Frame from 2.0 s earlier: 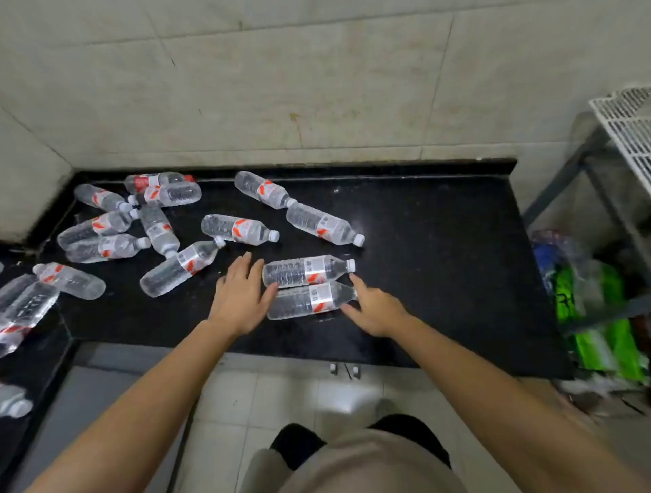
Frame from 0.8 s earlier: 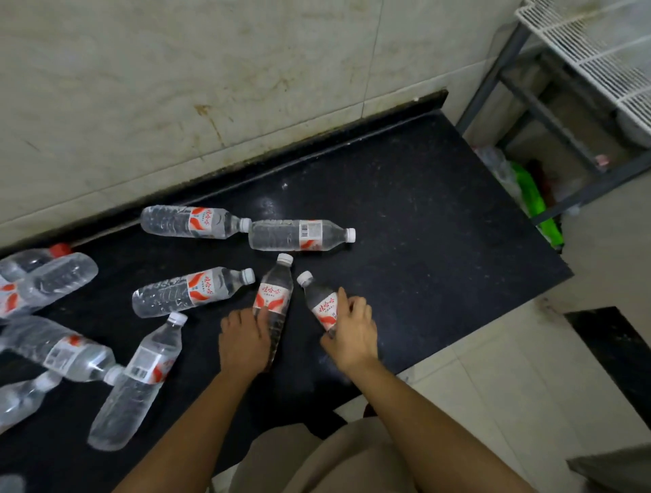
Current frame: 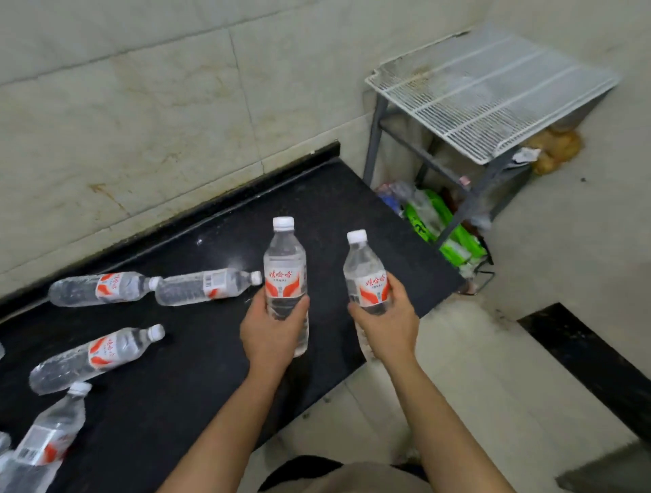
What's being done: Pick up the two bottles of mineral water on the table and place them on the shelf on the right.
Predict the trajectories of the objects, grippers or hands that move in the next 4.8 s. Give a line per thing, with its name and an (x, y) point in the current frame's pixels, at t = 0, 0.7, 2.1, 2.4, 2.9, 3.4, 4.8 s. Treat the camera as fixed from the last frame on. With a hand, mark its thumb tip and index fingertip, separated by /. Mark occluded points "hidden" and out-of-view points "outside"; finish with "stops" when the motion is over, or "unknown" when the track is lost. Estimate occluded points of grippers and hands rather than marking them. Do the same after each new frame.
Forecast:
clear water bottle with red-and-white label: (286, 287) (580, 135) (436, 7) (428, 8) (426, 11) (431, 6) (431, 6)
clear water bottle with red-and-white label: (369, 292) outside outside outside outside outside outside
left hand: (306, 300)/(286, 288) (598, 157)/(560, 136) (449, 29)/(421, 10) (442, 47)/(425, 37) (440, 46)/(420, 40) (440, 43)/(419, 31) (368, 467)/outside
right hand: (352, 304)/(378, 274) outside (459, 10)/outside (452, 48)/(445, 26) (444, 48)/(442, 36) (456, 38)/(461, 7) (334, 319)/(285, 268)

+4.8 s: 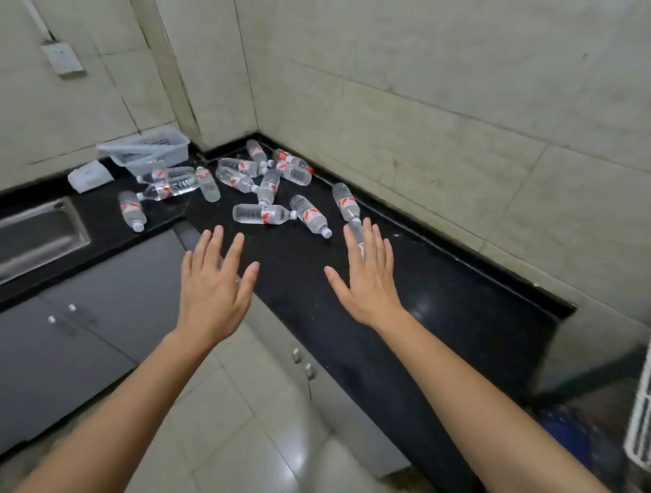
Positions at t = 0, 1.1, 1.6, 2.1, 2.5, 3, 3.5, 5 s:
clear water bottle with red-and-white label: (262, 215) (262, 215) (264, 213) (271, 227) (275, 243) (280, 240) (351, 220) outside
clear water bottle with red-and-white label: (310, 217) (310, 217) (312, 217) (309, 244) (310, 250) (323, 252) (363, 268) outside
left hand: (251, 264)/(235, 238) (270, 217)/(271, 200) (267, 220)/(272, 207) (278, 220)/(274, 220) (281, 237)/(278, 235) (286, 235)/(286, 230) (350, 211)/(355, 204) outside
right hand: (330, 266)/(351, 226) (315, 223)/(330, 208) (306, 224)/(322, 209) (304, 245)/(305, 238) (294, 243)/(334, 249) (308, 250)/(331, 248) (345, 264)/(386, 268) outside

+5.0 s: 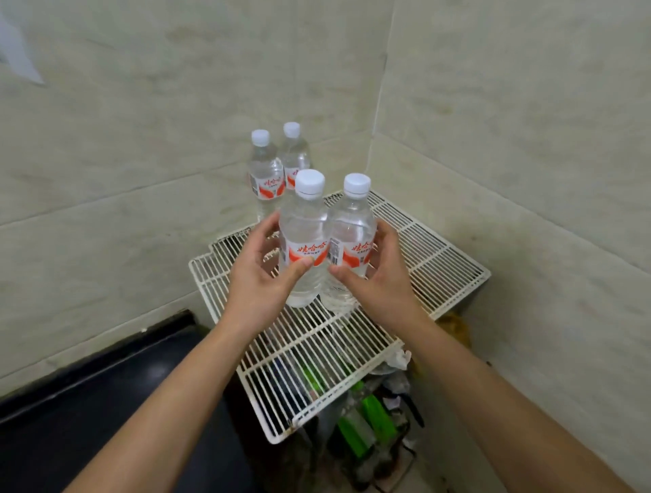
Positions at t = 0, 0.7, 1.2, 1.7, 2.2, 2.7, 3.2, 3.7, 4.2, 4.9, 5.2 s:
clear water bottle with red-and-white label: (304, 242) (234, 191) stops
clear water bottle with red-and-white label: (349, 245) (329, 168) (320, 166) stops
left hand: (314, 257)/(283, 211) (241, 199)/(210, 183) (243, 208)/(216, 184) (239, 216)/(203, 200) (142, 340)/(67, 331) unknown
right hand: (333, 269)/(363, 216) (319, 185)/(335, 148) (314, 199)/(326, 155) (312, 196)/(341, 151) (215, 282)/(210, 225) outside outside outside outside outside outside

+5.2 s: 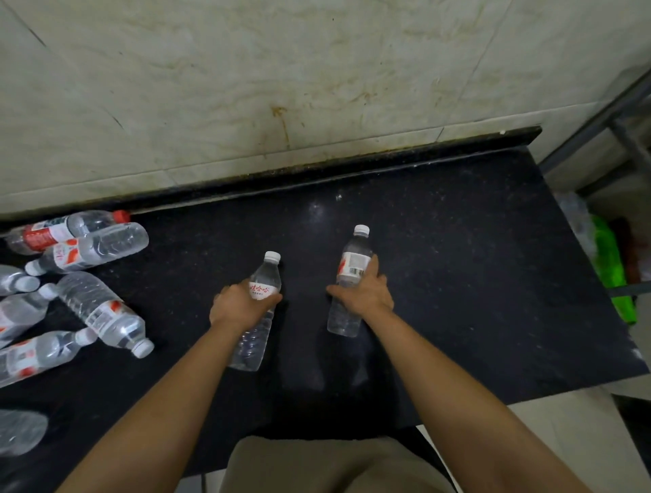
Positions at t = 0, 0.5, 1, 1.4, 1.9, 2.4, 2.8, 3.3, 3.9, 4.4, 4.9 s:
clear water bottle with red-and-white label: (256, 311) (259, 316) (261, 321) (318, 259) outside hidden outside outside outside outside outside
clear water bottle with red-and-white label: (350, 282) (378, 285) (372, 301) (461, 281) outside outside outside outside outside outside outside
left hand: (283, 295)/(255, 295) (277, 300)/(244, 281) (284, 310)/(259, 285) (342, 244)/(315, 215) outside outside outside outside outside outside outside
right hand: (327, 288)/(375, 255) (373, 300)/(396, 265) (360, 298)/(372, 290) (463, 277)/(467, 259) outside outside outside outside outside outside outside

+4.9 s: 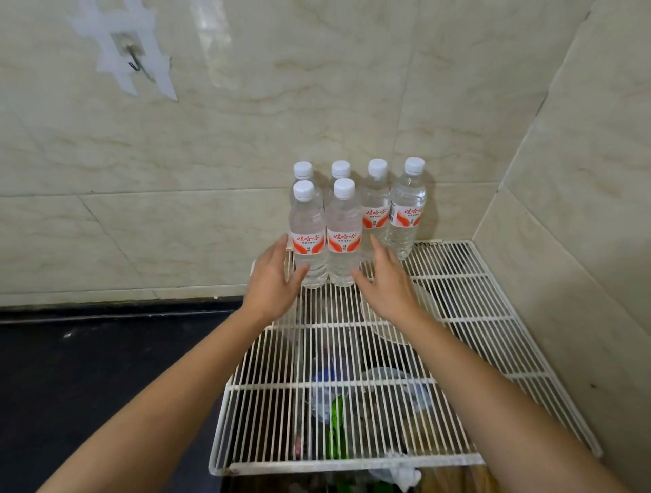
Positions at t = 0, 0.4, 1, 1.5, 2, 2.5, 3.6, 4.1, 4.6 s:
left hand: (307, 262)/(286, 234) (181, 307)/(148, 267) outside unknown
right hand: (350, 267)/(372, 230) (266, 287)/(274, 239) outside outside outside outside outside outside outside

